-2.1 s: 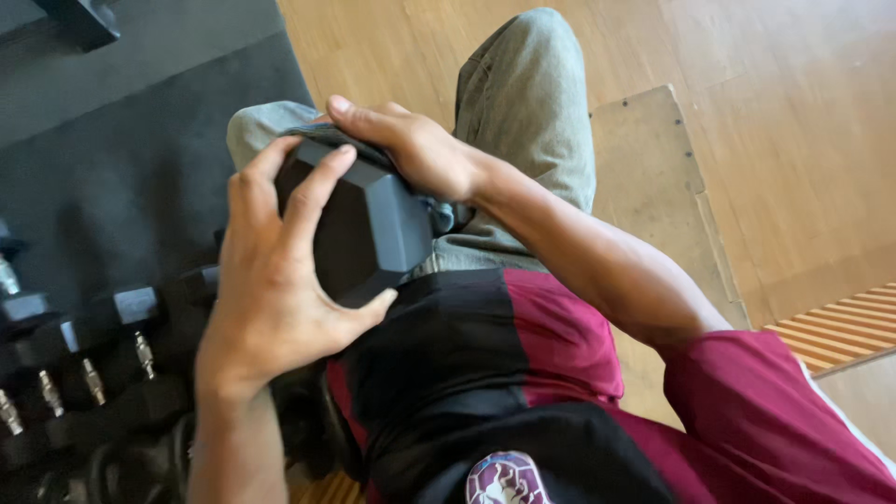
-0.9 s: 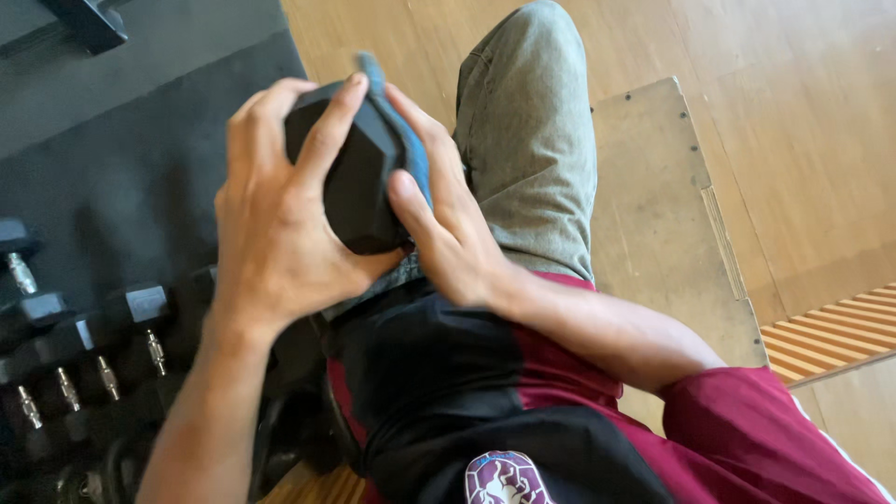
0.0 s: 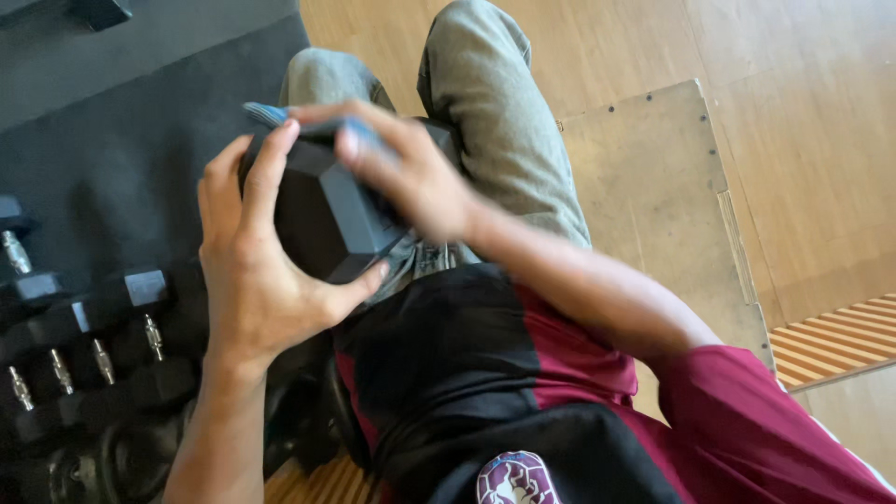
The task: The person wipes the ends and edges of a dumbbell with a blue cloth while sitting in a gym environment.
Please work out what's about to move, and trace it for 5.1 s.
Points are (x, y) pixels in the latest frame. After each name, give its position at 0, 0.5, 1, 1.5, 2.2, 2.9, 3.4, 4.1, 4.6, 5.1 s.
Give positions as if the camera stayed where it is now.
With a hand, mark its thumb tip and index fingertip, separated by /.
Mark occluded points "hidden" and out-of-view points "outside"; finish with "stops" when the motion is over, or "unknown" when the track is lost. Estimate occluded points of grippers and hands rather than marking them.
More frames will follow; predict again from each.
black 15 lb hex dumbbell: (343, 210) (397, 211) (328, 174) (316, 211) (373, 199) (364, 202) (354, 207) (364, 197) stops
blue cloth: (322, 129) (386, 126) (387, 150) (364, 219) (432, 268) (416, 154) (411, 156) (411, 131) (407, 160) (414, 160)
left hand: (380, 262)/(286, 129) (437, 268)/(363, 141) (378, 225)/(267, 103) (345, 260)/(250, 148) (266, 123)/(295, 128) (300, 134)/(303, 127) (294, 140)/(296, 132) (307, 131)/(308, 121) stops
right hand: (339, 140)/(294, 120) (389, 109)/(373, 128) (376, 224)/(361, 142) (354, 307)/(346, 181) (449, 290)/(407, 257) (388, 162)/(382, 143) (375, 155)/(376, 147) (375, 136)/(380, 144) (362, 161)/(395, 145) (382, 160)/(383, 143)

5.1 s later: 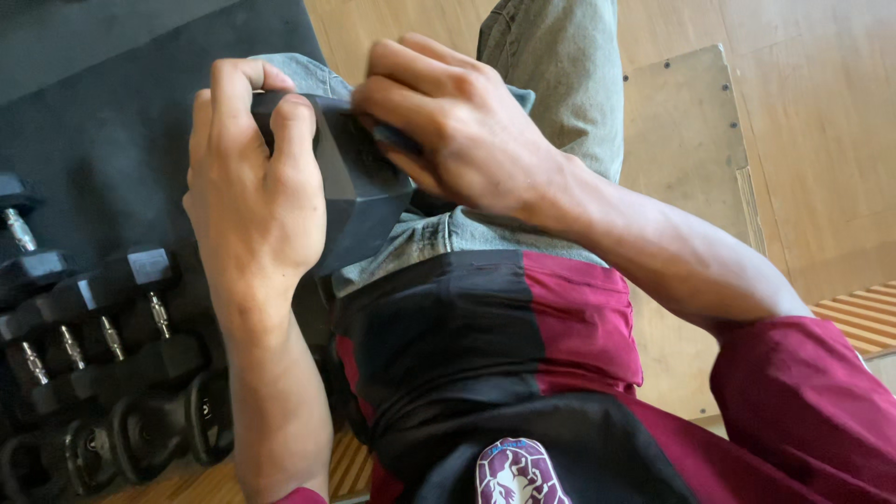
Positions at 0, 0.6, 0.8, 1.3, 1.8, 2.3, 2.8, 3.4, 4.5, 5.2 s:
black 15 lb hex dumbbell: (357, 179) (344, 188) (339, 190) (339, 191) (335, 195) (334, 192) (332, 196) (338, 188) stops
blue cloth: (400, 139) (424, 127) (392, 131) (386, 144) (378, 139) (368, 135) (380, 163) (389, 106) (379, 105) (372, 102)
left hand: (285, 106)/(284, 94) (245, 134)/(260, 125) (256, 125)/(264, 115) (265, 122)/(270, 110) (261, 123)/(267, 111) stops
right hand: (362, 139)/(368, 119) (383, 121)/(382, 120) (341, 125)/(342, 122) (340, 144)/(330, 141) (331, 137)/(334, 144) (328, 130)/(324, 128) (337, 156)/(338, 159) (337, 117)/(345, 98) (341, 130)/(344, 105) (323, 119)/(336, 105)

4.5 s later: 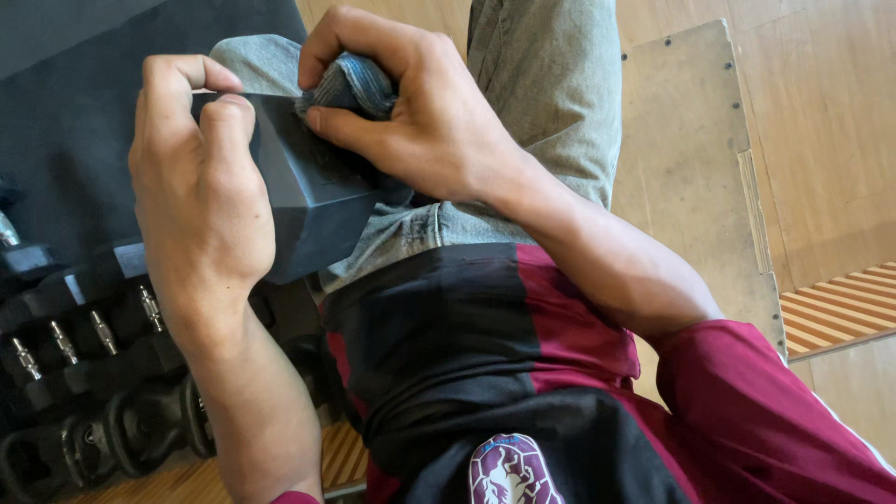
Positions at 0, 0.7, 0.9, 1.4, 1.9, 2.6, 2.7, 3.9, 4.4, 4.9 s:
black 15 lb hex dumbbell: (316, 182) (315, 180) (313, 186) (306, 187) (314, 181) (300, 189) (300, 189) (318, 170) (312, 163) (276, 137)
blue cloth: (353, 90) (346, 86) (348, 104) (338, 114) (343, 98) (325, 101) (325, 102) (401, 169) (375, 173) (355, 123)
left hand: (221, 110)/(230, 95) (220, 110)/(227, 98) (219, 110)/(228, 96) (212, 112)/(226, 101) (217, 107)/(227, 96) (201, 112)/(213, 102) (200, 112)/(214, 105) (223, 100)/(229, 91) (231, 98)/(241, 87) (196, 52)/(215, 47)
right hand: (312, 118)/(312, 89) (292, 106)/(306, 90) (296, 134)/(300, 122) (284, 135)/(282, 125) (300, 130)/(299, 105) (282, 135)/(279, 129) (284, 135)/(279, 129) (354, 177)/(361, 173) (329, 183)/(327, 182) (301, 134)/(308, 133)

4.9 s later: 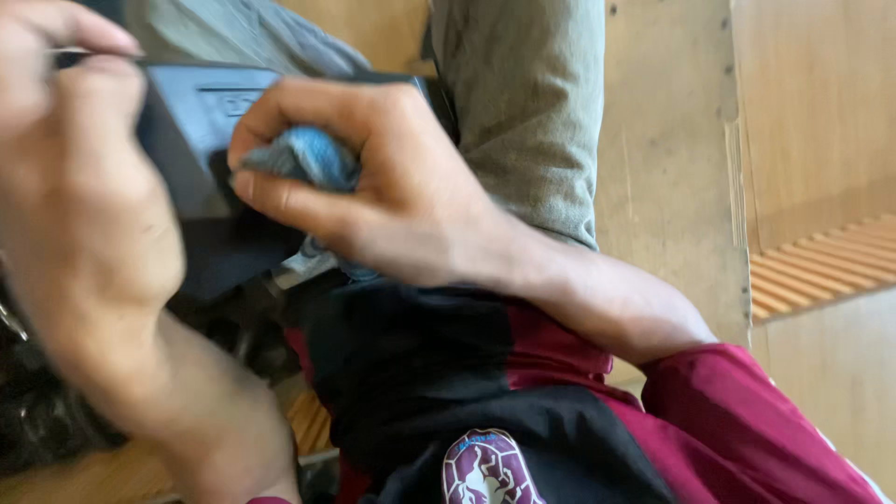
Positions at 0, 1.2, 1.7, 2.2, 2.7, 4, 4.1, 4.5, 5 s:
black 15 lb hex dumbbell: (217, 161) outside (272, 54) (267, 139) (258, 141) (408, 96) (418, 89) (412, 91) (414, 96)
blue cloth: (305, 160) (354, 62) (416, 154) (366, 124) (378, 179) (483, 40) (495, 38) (490, 42) (489, 33)
left hand: (103, 68)/(129, 58) outside outside/(186, 2) (163, 61)/(164, 63) (150, 64)/(153, 69) outside outside outside (363, 8)/outside
right hand: (238, 179)/(248, 174) (324, 29)/(326, 55) (368, 154)/(366, 139) (304, 109)/(315, 131) (322, 161)/(316, 169) (415, 36)/(447, 24) (421, 30)/(463, 23) stops

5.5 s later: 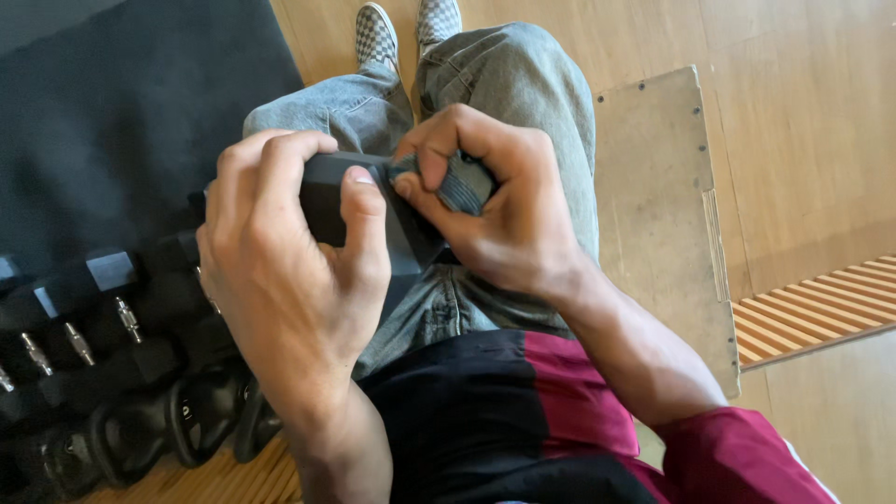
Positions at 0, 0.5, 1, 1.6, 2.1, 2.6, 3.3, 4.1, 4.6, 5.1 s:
black 15 lb hex dumbbell: (400, 224) (386, 230) (384, 221) (371, 227) (386, 228) (389, 219) (397, 220) (349, 240) (331, 242) (337, 237)
blue cloth: (459, 185) (449, 199) (473, 258) (465, 259) (471, 261) (477, 259) (484, 239) (443, 280) (406, 218) (408, 209)
left hand: (356, 172)/(334, 154) (346, 182)/(317, 169) (338, 176)/(309, 166) (324, 182)/(302, 176) (343, 185)/(316, 170) (342, 171)/(319, 163) (353, 175)/(331, 154) (287, 208)/(279, 183) (270, 204)/(266, 179) (276, 196)/(274, 176)
right hand: (397, 174)/(439, 187) (383, 187)/(425, 201) (419, 244)/(460, 263) (416, 245)/(457, 263) (420, 246)/(462, 265) (417, 251)/(460, 262) (443, 234)/(436, 226) (398, 270)/(388, 261) (364, 207)/(369, 210) (362, 197)/(363, 200)

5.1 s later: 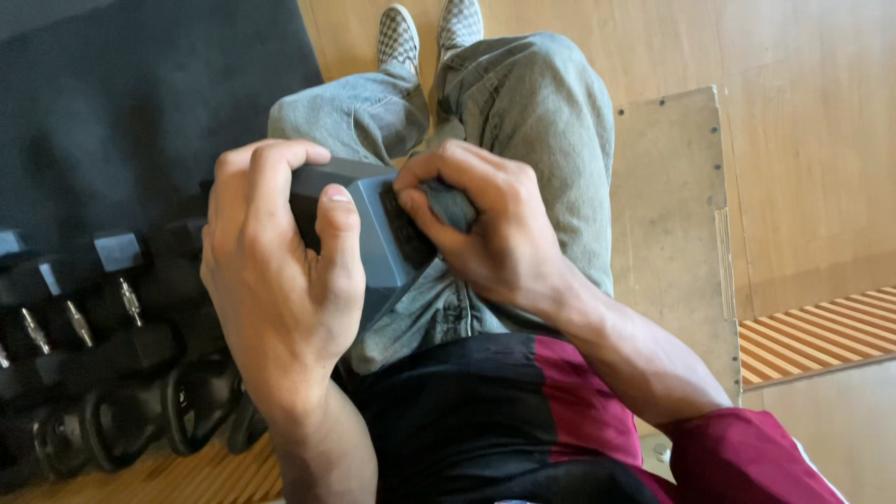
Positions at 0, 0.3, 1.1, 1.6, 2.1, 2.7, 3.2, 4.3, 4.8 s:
black 15 lb hex dumbbell: (381, 227) (394, 227) (414, 229) (412, 224) (407, 220) (412, 217) (407, 219) (391, 205) (393, 212)
blue cloth: (448, 204) (466, 219) (482, 225) (491, 233) (481, 233) (487, 235) (505, 273) (497, 291) (499, 298)
left hand: (332, 182)/(323, 164) (345, 183)/(333, 161) (372, 180)/(348, 161) (364, 182)/(347, 159) (360, 175)/(344, 157) (369, 172)/(353, 146) (465, 247)/(474, 206) (451, 255)/(463, 255) (440, 274)/(442, 298)
right hand: (404, 190)/(405, 194) (420, 206)/(421, 206) (441, 210)/(438, 210) (448, 221)/(445, 219) (451, 232)/(442, 220) (453, 228)/(453, 221) (481, 245)/(490, 219) (465, 324)/(485, 251) (470, 306)/(462, 287)

